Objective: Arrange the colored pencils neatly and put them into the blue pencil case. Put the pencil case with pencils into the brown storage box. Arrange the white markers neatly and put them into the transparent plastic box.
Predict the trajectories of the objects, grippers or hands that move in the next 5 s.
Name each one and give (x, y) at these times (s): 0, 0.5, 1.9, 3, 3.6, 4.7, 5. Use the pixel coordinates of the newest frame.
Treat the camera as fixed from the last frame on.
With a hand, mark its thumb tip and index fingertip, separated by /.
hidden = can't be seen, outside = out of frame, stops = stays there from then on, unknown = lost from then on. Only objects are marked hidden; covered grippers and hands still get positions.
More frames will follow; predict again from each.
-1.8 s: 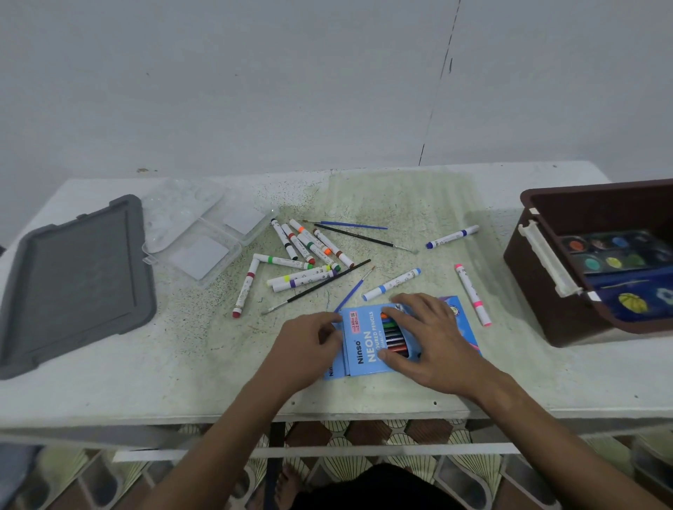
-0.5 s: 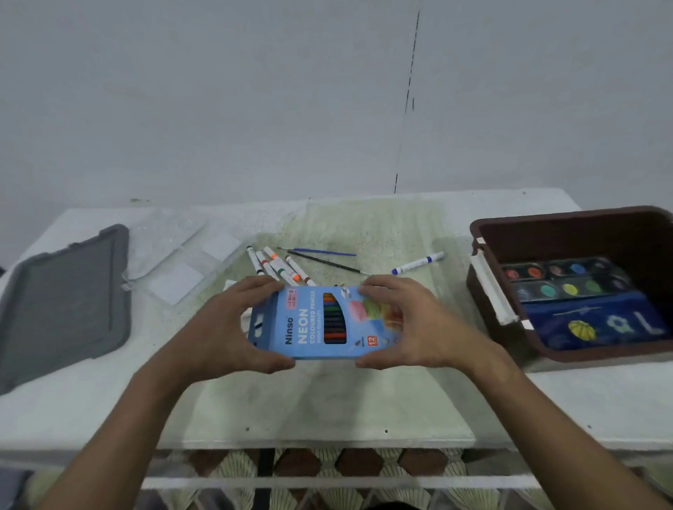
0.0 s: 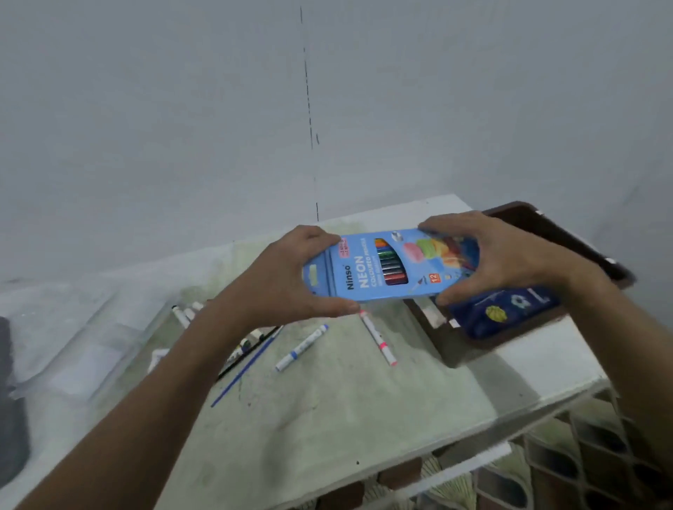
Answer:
blue colored pencil box: (389, 266) (603, 242) (580, 250) hidden hidden (376, 317) (376, 317)
transparent plastic marker box: (100, 355) (100, 355) (100, 355) (100, 355) (106, 346) (236, 403) (260, 472)
left hand: (359, 311)/(343, 240) (500, 291)/(459, 244) (463, 253)/(451, 242) (3, 378)/(2, 360) outside/(17, 361) (165, 398)/(166, 360) (189, 442)/(197, 414)
right hand: (437, 300)/(419, 228) (547, 279)/(511, 235) (499, 266)/(484, 242) (114, 324)/(117, 307) (137, 320)/(148, 285) (274, 396)/(285, 345) (308, 469)/(310, 394)

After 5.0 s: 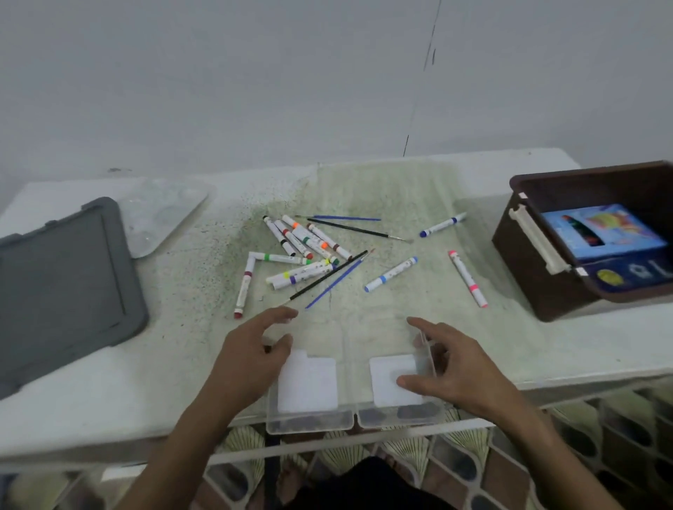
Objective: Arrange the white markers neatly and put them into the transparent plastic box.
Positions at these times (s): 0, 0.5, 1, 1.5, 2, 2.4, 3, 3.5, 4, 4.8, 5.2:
transparent plastic marker box: (352, 373) (344, 359) (337, 334) stops
white marker with maroon band: (245, 286) (245, 286) (245, 286) (245, 286) (247, 284) (241, 283) (265, 343) (273, 346) stops
white marker with yellow band: (299, 271) (299, 271) (299, 271) (299, 271) (300, 270) (302, 268) (294, 332) (291, 339) (281, 345) stops
blue paintbrush: (336, 283) (336, 283) (335, 278) (297, 284) stops
left hand: (290, 335)/(301, 312) (298, 351)/(279, 319) (298, 333)/(273, 302) (242, 288)/(232, 277) (243, 294)/(238, 290) (236, 289)/(234, 285) (273, 357)/(270, 343) (269, 340)/(272, 311) (272, 342)/(274, 309) stops
right hand: (399, 379)/(403, 317) (383, 352)/(391, 308) (374, 334)/(380, 287) (316, 271)/(309, 260) (311, 274)/(304, 260) (306, 274)/(302, 274) (293, 340)/(314, 367) (285, 348)/(307, 364) (279, 348)/(286, 348) (267, 357)/(272, 314) (268, 357)/(272, 320)

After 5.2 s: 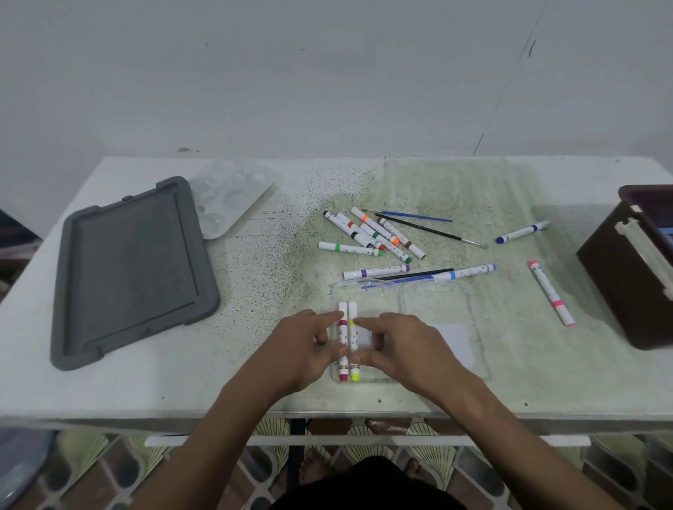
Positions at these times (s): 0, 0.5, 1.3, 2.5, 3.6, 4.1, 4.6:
white marker with maroon band: (343, 342) (374, 331) stops
white marker with yellow band: (353, 341) (385, 331) stops
white marker with light green band: (350, 249) (350, 249) (327, 255) (371, 345) (376, 344) (387, 334) (387, 334)
white marker with purple band: (376, 271) (376, 271) (385, 266) (385, 335) (385, 343) (394, 335) (394, 335)
left hand: (350, 340)/(347, 301) (330, 277)/(329, 262) (317, 247)/(320, 239) (368, 337)/(362, 304) (372, 352)/(363, 304) (364, 325)/(358, 301) (333, 229)/(348, 202)
right hand: (344, 354)/(345, 316) (376, 288)/(371, 279) (396, 279)/(391, 271) (373, 338)/(375, 314) (370, 352)/(370, 303) (375, 330)/(373, 302) (389, 250)/(391, 247)

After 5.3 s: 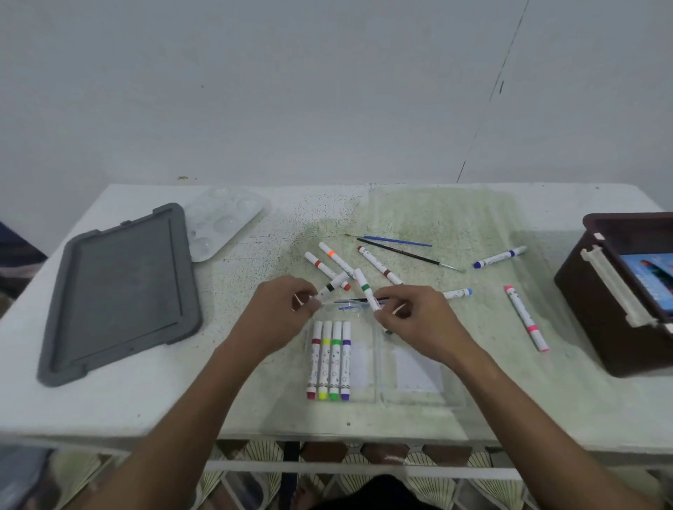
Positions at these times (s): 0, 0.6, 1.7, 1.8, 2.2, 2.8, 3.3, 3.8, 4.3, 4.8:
white marker with black band: (329, 287) (361, 354) (360, 365) (360, 364) (369, 338) stops
white marker with dark green band: (370, 297) (371, 363) stops
white marker with red band: (325, 269) (325, 269) (325, 269) (325, 269) (325, 269) (317, 269) (318, 251) (409, 346) (421, 358) (422, 357)
white marker with orange band: (336, 259) (336, 259) (336, 259) (336, 259) (336, 259) (324, 268) (334, 254) (413, 351) (406, 361) (405, 361)
left hand: (318, 298)/(317, 293) (361, 359)/(359, 345) (364, 368)/(363, 330) (364, 367)/(361, 328) (310, 284)/(302, 275) (319, 267)/(301, 251) (323, 259)/(320, 248) (391, 343)/(390, 324) (400, 344)/(397, 331) (401, 358)/(400, 321)
right hand: (377, 312)/(371, 300) (369, 368)/(362, 345) (364, 368)/(361, 327) (364, 368)/(361, 327) (346, 299)/(346, 287) (325, 275)/(328, 262) (339, 265)/(342, 255) (409, 360)/(403, 347) (398, 362)/(397, 352) (399, 370)/(398, 337)

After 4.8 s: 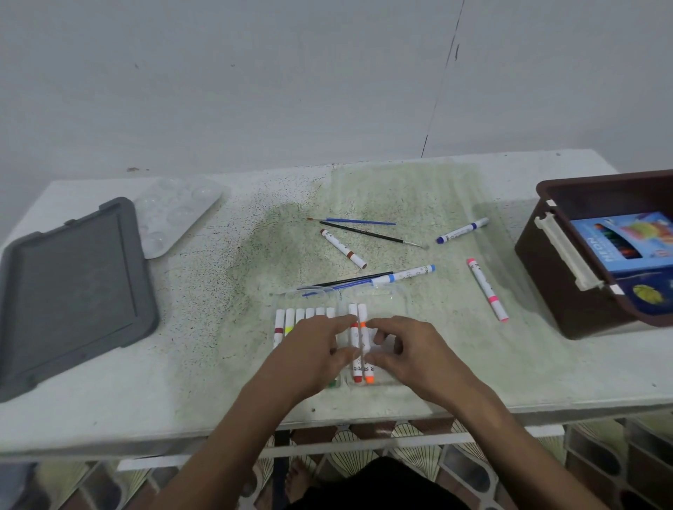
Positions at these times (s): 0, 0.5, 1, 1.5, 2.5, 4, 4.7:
white marker with red band: (355, 343) (355, 343) (355, 339) (371, 361) stops
white marker with brown band: (343, 248) (343, 248) (343, 248) (349, 254) (372, 345) (381, 344) (393, 348)
white marker with light blue band: (404, 274) (404, 274) (404, 274) (401, 275) (390, 326) (391, 343) (397, 359)
left hand: (362, 340)/(362, 303) (362, 342)/(361, 305) (361, 346)/(360, 309) (338, 253)/(348, 236) (381, 326)/(373, 312) (389, 343)/(387, 316) (454, 239)/(445, 233)
right hand: (361, 352)/(360, 319) (358, 358)/(356, 322) (361, 357)/(357, 324) (401, 281)/(401, 263) (385, 334)/(383, 316) (384, 351)/(381, 318) (481, 301)/(489, 289)

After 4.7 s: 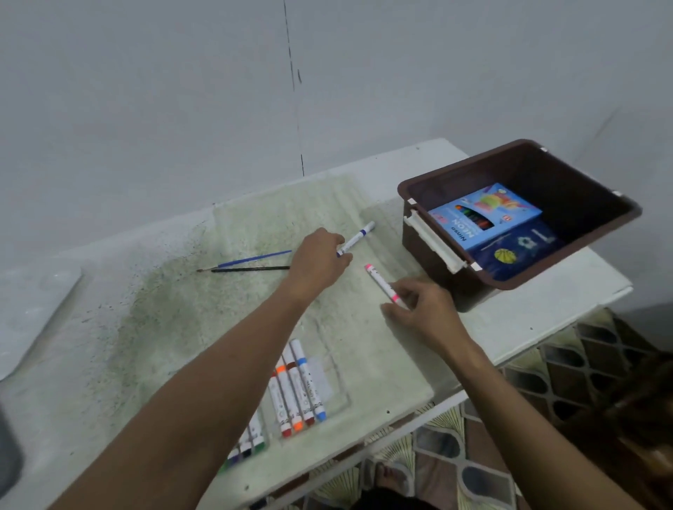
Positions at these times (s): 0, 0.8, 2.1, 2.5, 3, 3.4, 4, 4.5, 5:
transparent plastic marker box: (273, 397) (273, 397) (273, 397) (273, 397) (259, 397) (260, 393) (263, 381) (245, 388) (290, 355)
white marker with maroon band: (185, 431) (185, 431) (185, 431) (185, 431) (185, 431) (179, 424) (215, 405) hidden hidden
white marker with yellow band: (197, 423) (197, 423) (197, 423) (197, 423) (197, 423) (193, 420) (231, 410) hidden hidden
white marker with light green band: (209, 417) (209, 417) (209, 417) (209, 417) (209, 417) (205, 415) (244, 412) hidden hidden
white marker with purple band: (219, 412) (219, 412) (219, 412) (219, 412) (219, 412) (222, 426) (255, 410) hidden hidden
white marker with black band: (228, 408) (228, 408) (228, 408) (228, 408) (228, 408) (236, 431) (267, 421) hidden hidden
white marker with dark green band: (254, 426) (254, 426) (254, 426) (254, 426) (254, 426) (253, 448) (282, 448) hidden hidden
white marker with red band: (279, 405) (279, 405) (279, 405) (279, 405) (279, 405) (286, 448) hidden hidden hidden
white marker with dark blue band: (355, 239) (295, 323) (320, 377) (319, 376) (315, 373) (315, 371) hidden hidden hidden
white marker with pink band: (387, 288) (346, 330) (331, 375) (331, 373) (325, 369) (326, 367) (292, 358) (240, 407) (296, 377)
left hand: (348, 251)/(340, 246) (293, 344)/(292, 347) (323, 374)/(307, 338) (320, 372)/(304, 335) (218, 412)/(176, 395) (216, 415)/(176, 389) (227, 400)/(191, 376) (217, 419)/(199, 399) (263, 405)/(255, 361)
right hand: (385, 304)/(390, 289) (341, 303)/(338, 303) (326, 369)/(311, 336) (325, 373)/(313, 336) (323, 367)/(311, 332) (325, 367)/(317, 332) (277, 361)/(269, 321) (244, 435)/(226, 386) (312, 387)/(296, 367)

